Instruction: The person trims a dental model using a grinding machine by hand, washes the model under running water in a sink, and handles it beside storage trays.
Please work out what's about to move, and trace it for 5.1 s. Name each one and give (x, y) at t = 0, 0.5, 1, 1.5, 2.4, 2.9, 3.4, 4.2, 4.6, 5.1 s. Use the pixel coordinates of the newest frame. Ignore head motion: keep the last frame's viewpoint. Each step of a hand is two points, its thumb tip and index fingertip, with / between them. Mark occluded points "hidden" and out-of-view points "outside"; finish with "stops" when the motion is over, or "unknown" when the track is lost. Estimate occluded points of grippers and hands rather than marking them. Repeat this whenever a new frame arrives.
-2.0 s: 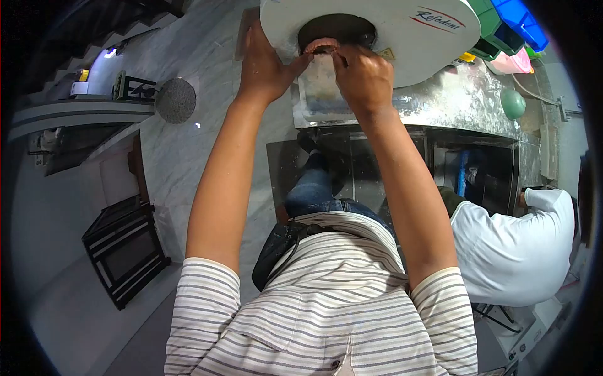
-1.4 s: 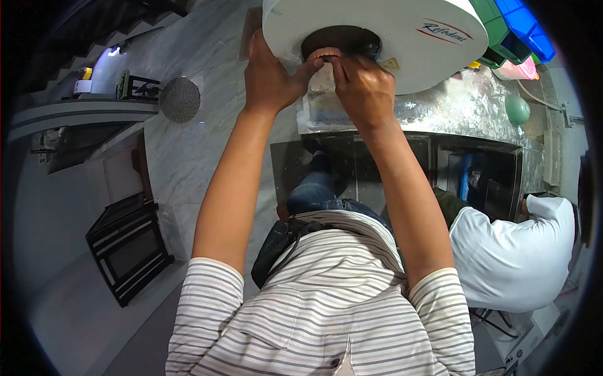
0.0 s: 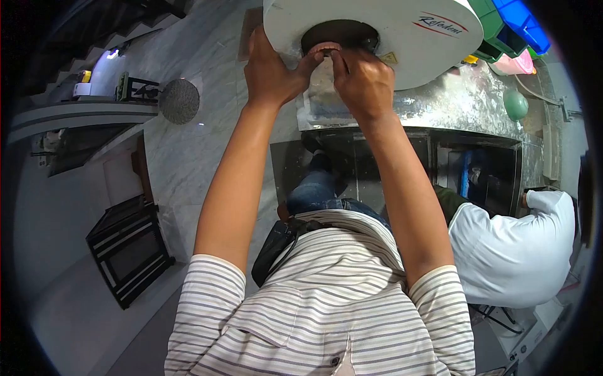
thin pink dental arch model: (325, 46) (338, 81) (368, 112) (395, 156) (396, 159) (404, 166) (403, 181) (384, 178) (390, 169) (396, 164)
left hand: (322, 59)/(279, 24) (322, 88)/(294, 53) (371, 123)/(372, 125) (386, 157)/(401, 164) (388, 160)/(402, 164) (403, 169)/(406, 171) (392, 176)/(403, 182) (378, 178)/(387, 174) (378, 171)/(389, 163) (380, 161)/(399, 161)
right hand: (333, 53)/(340, 57) (355, 86)/(361, 83) (380, 125)/(372, 131) (400, 169)/(393, 164) (438, 139)/(439, 127) (402, 187)/(400, 186) (402, 211)/(399, 206) (400, 191)/(399, 175) (384, 173)/(380, 164) (393, 167)/(383, 161)

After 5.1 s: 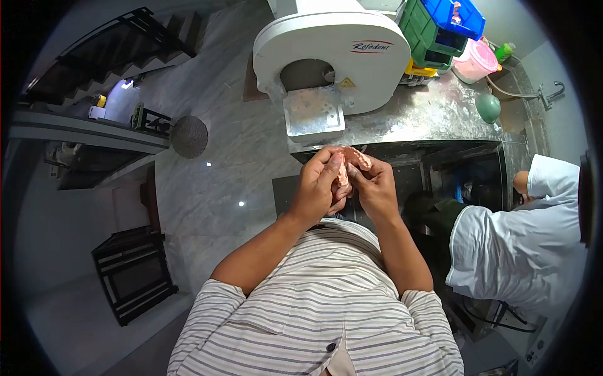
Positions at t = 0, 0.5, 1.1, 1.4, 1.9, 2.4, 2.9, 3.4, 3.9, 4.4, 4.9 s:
thin pink dental arch model: (351, 156) (346, 160) (341, 160) (332, 165) (324, 165) (320, 164) (346, 185) (356, 199) (356, 194) (358, 186) (351, 189)
left hand: (334, 152)/(352, 154) (336, 160)/(346, 160) (336, 164)/(339, 159) (326, 157)/(329, 157) (311, 155)/(317, 156) (302, 159)/(317, 159) (333, 186)/(343, 178) (351, 203)/(355, 192) (348, 194)/(356, 189) (351, 183)/(360, 181) (335, 189)/(350, 184)
right hand: (349, 160)/(343, 158) (381, 158)/(377, 144) (344, 170)/(349, 158) (335, 177)/(337, 165) (324, 182)/(326, 166) (330, 184)/(332, 168) (352, 213)/(356, 190) (363, 226)/(365, 205) (363, 224)/(368, 200) (372, 213)/(371, 193) (364, 220)/(363, 201)

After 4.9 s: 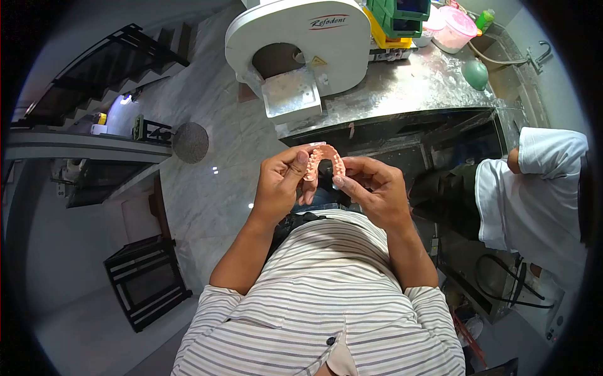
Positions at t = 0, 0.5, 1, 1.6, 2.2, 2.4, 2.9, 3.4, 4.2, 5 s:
thin pink dental arch model: (325, 154) (319, 152) (323, 103) outside outside outside outside (433, 7) outside hidden
blue bin with paper slip and casts: outside outside outside outside outside outside outside (430, 9) outside outside
thick pink dental cast: hidden hidden hidden hidden hidden hidden outside outside outside (348, 82)
left hand: (303, 151)/(323, 149) (311, 166)/(309, 149) (316, 114)/(315, 98) (319, 42)/(318, 39) outside outside outside outside outside (332, 62)/(323, 46)
right hand: (339, 181)/(338, 164) (330, 168)/(329, 157) (326, 103)/(325, 103) outside outside outside outside (443, 7)/(448, 13) outside (355, 72)/(352, 68)

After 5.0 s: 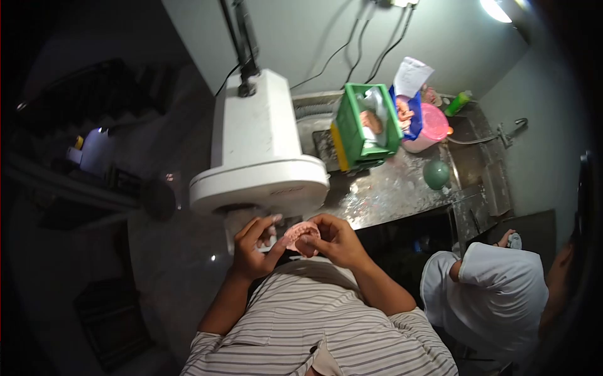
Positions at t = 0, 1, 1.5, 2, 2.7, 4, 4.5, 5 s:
thick pink dental cast: (301, 235) (251, 222) (247, 227) (248, 227) (240, 212) (245, 209) (246, 206) (244, 204)
left hand: (286, 237)/(280, 218) (237, 227)/(239, 224) (236, 230)/(238, 227) (235, 231)/(231, 224) (236, 219)/(191, 191) (239, 221)/(217, 187) stops
right hand: (306, 239)/(305, 230) (252, 228)/(255, 231) (250, 237)/(255, 230) (250, 238)/(256, 224) (251, 217)/(248, 210) (251, 214)/(251, 213) stops

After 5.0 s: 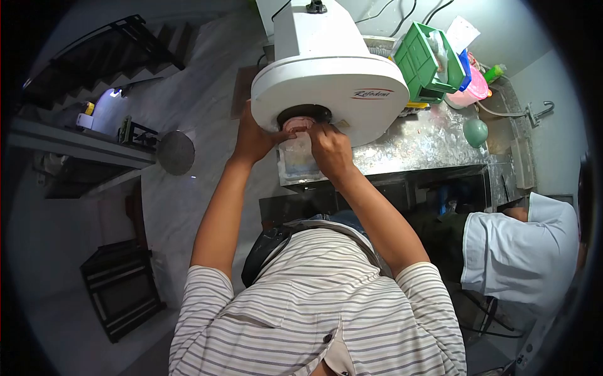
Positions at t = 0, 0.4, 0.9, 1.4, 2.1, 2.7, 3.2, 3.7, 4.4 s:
thick pink dental cast: (299, 125) (298, 124) hidden hidden (280, 113) (297, 122) stops
left hand: (296, 137)/(270, 99) (296, 134)/(269, 98) (316, 121)/(305, 86) (342, 126)/(337, 95) (271, 124)/(261, 98) (296, 132)/(279, 99) (298, 132)/(268, 96) stops
right hand: (312, 135)/(313, 133) (315, 134)/(312, 128) (308, 138)/(305, 134) (314, 132)/(308, 125) (298, 133)/(294, 131) (308, 134)/(306, 127) (312, 132)/(305, 127) (312, 130)/(310, 128) (311, 128)/(311, 128)

